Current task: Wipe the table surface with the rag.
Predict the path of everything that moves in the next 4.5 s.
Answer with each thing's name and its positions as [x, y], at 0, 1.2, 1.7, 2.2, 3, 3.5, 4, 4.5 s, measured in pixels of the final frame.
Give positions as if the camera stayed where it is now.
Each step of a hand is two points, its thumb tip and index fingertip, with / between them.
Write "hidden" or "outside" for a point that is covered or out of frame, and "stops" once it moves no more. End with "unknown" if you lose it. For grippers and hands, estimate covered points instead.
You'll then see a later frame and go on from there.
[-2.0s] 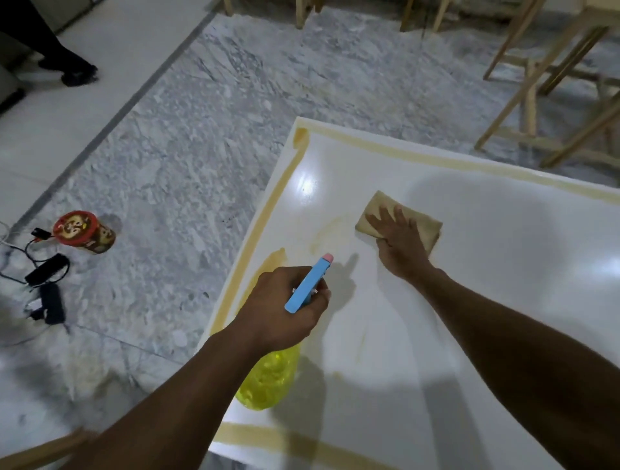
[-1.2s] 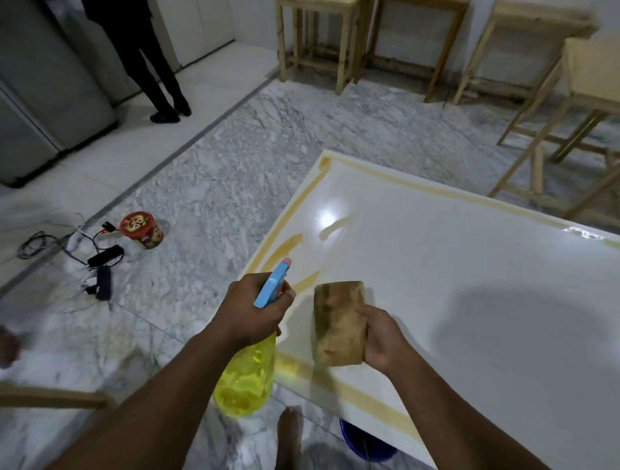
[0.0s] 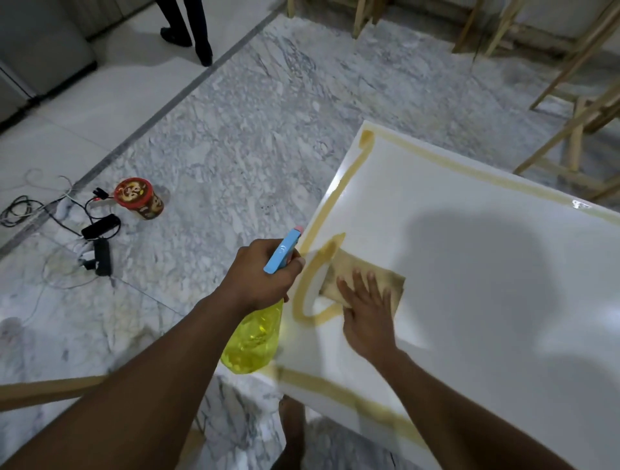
yellow spray bottle with blue trigger head: [257, 328] [205, 357] [190, 335] [179, 374] [225, 393] [241, 219] [240, 196] [276, 138]
folded tan rag: [362, 282] [361, 196] [338, 263] [310, 332] [420, 334] [374, 209] [366, 222] [379, 145]
left hand: [298, 259]/[291, 269] [255, 284]/[245, 297] [242, 273]/[232, 284] [236, 304]/[225, 316] [315, 333]/[294, 337] [320, 226]/[299, 212] [306, 182]/[289, 180] [323, 123]/[317, 123]
right hand: [351, 312]/[339, 282] [364, 206]/[348, 190] [334, 290]/[320, 256] [313, 352]/[292, 330] [474, 310]/[429, 304] [411, 198]/[375, 192] [397, 207]/[372, 202] [391, 133]/[383, 139]

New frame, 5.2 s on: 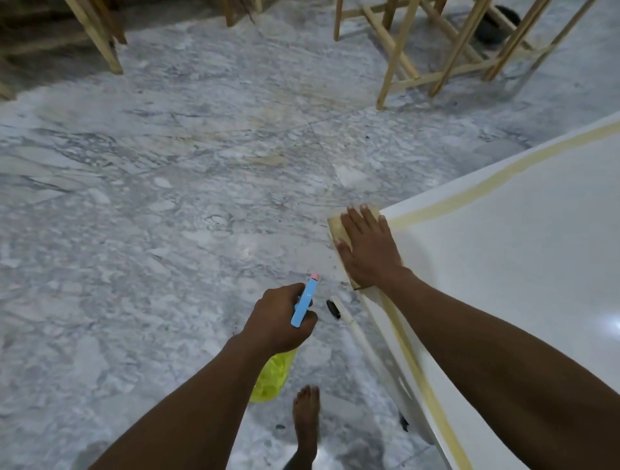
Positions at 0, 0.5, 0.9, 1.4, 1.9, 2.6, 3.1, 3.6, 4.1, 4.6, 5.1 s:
yellow spray bottle with blue trigger head: [275, 364] [289, 382] [302, 425] outside outside outside outside [264, 334] [266, 331] [295, 407] outside
folded tan rag: [356, 242] [367, 253] [385, 297] [454, 426] outside outside outside [394, 213] [362, 233] [384, 304] outside
left hand: [307, 310]/[308, 307] [323, 328]/[321, 324] [338, 367]/[336, 362] outside/[381, 469] outside outside outside [315, 291]/[311, 286] [308, 290]/[309, 287] [341, 355]/[346, 363] outside
right hand: [340, 241]/[346, 219] [344, 250]/[345, 220] [360, 300]/[359, 266] [422, 428]/[423, 384] outside outside outside/[472, 427] [397, 213]/[392, 191] [349, 246]/[344, 218] [375, 331]/[363, 295] outside

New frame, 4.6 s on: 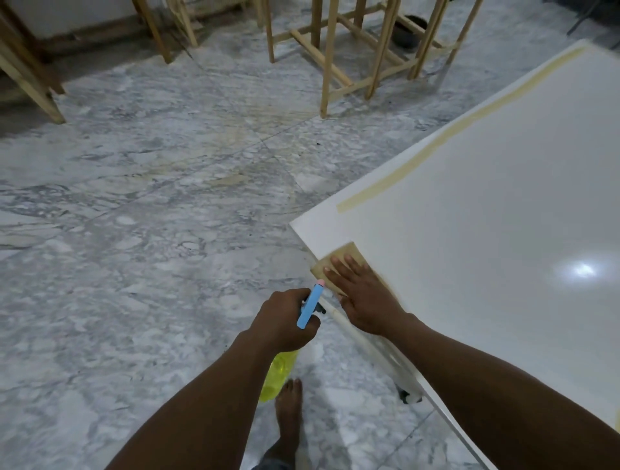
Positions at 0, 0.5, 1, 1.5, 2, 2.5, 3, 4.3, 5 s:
yellow spray bottle with blue trigger head: [280, 365] outside outside outside [254, 405] [256, 405] outside outside [530, 462]
folded tan rag: [346, 271] [473, 426] outside [478, 450] [326, 265] [328, 250] [413, 353] outside outside
left hand: [313, 316]/[317, 317] outside outside outside [289, 348]/[289, 340] [279, 349]/[275, 345] [350, 412]/[345, 402] outside [555, 395]/[549, 386]
right hand: [342, 295]/[327, 268] [471, 459]/[448, 419] outside [502, 431]/[467, 424] [329, 260]/[320, 239] [319, 274]/[314, 257] [402, 382]/[396, 360] outside outside/[603, 345]

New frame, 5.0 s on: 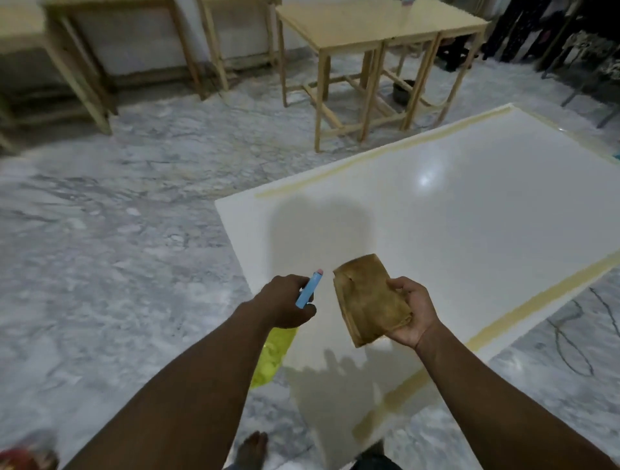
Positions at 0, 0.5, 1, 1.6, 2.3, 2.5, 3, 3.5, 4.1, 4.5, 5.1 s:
yellow spray bottle with blue trigger head: [277, 343] outside outside outside outside outside outside outside [597, 391] outside outside
folded tan rag: [370, 299] [348, 344] [460, 468] [533, 338] [448, 394] [350, 426] [340, 452] [357, 438] [462, 366] [511, 335] [575, 294]
left hand: [312, 306]/[311, 300] [329, 401]/[319, 398] outside [566, 379]/[574, 398] [504, 465]/outside outside outside [458, 450]/[453, 458] [551, 369]/[549, 376] [587, 349]/[597, 349] outside
right hand: [385, 285]/[365, 285] [346, 316]/[327, 344] [435, 428]/outside [511, 313]/[534, 340] [440, 394]/[439, 393] [364, 435]/[345, 433] outside [366, 453]/[329, 458] [475, 377]/[446, 381] [523, 344]/[497, 346] [584, 301]/[566, 301]

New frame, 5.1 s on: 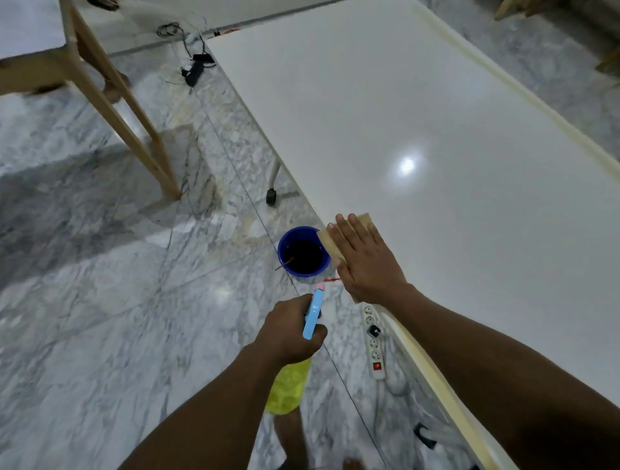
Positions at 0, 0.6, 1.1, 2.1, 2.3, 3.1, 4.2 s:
yellow spray bottle with blue trigger head: [291, 375] outside outside outside outside outside [170, 136]
folded tan rag: [349, 247] [443, 387] outside outside outside [436, 468] [233, 60]
left hand: [320, 326]/[316, 320] outside outside outside outside outside [194, 97]/[190, 90]
right hand: [341, 259]/[336, 226] [434, 407]/[427, 360] outside outside outside [477, 423]/[414, 428] [222, 34]/[227, 55]

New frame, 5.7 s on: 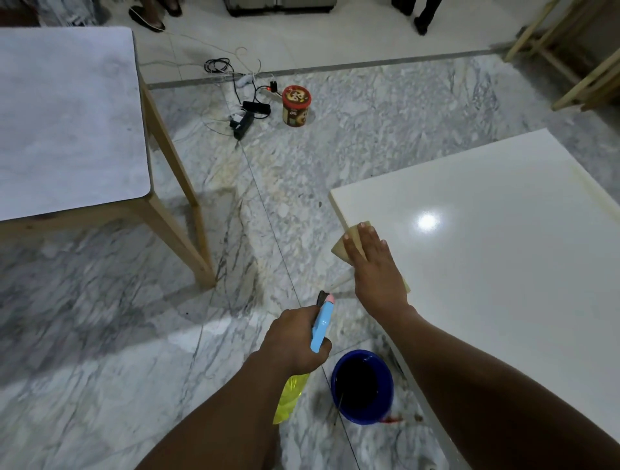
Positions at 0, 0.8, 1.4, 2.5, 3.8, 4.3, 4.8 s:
yellow spray bottle with blue trigger head: [294, 386] outside outside hidden hidden hidden outside
folded tan rag: [362, 252] [476, 469] outside outside hidden hidden outside
left hand: [325, 335]/[320, 328] outside outside unknown
right hand: [367, 272]/[350, 234] outside/[461, 450] outside outside unknown

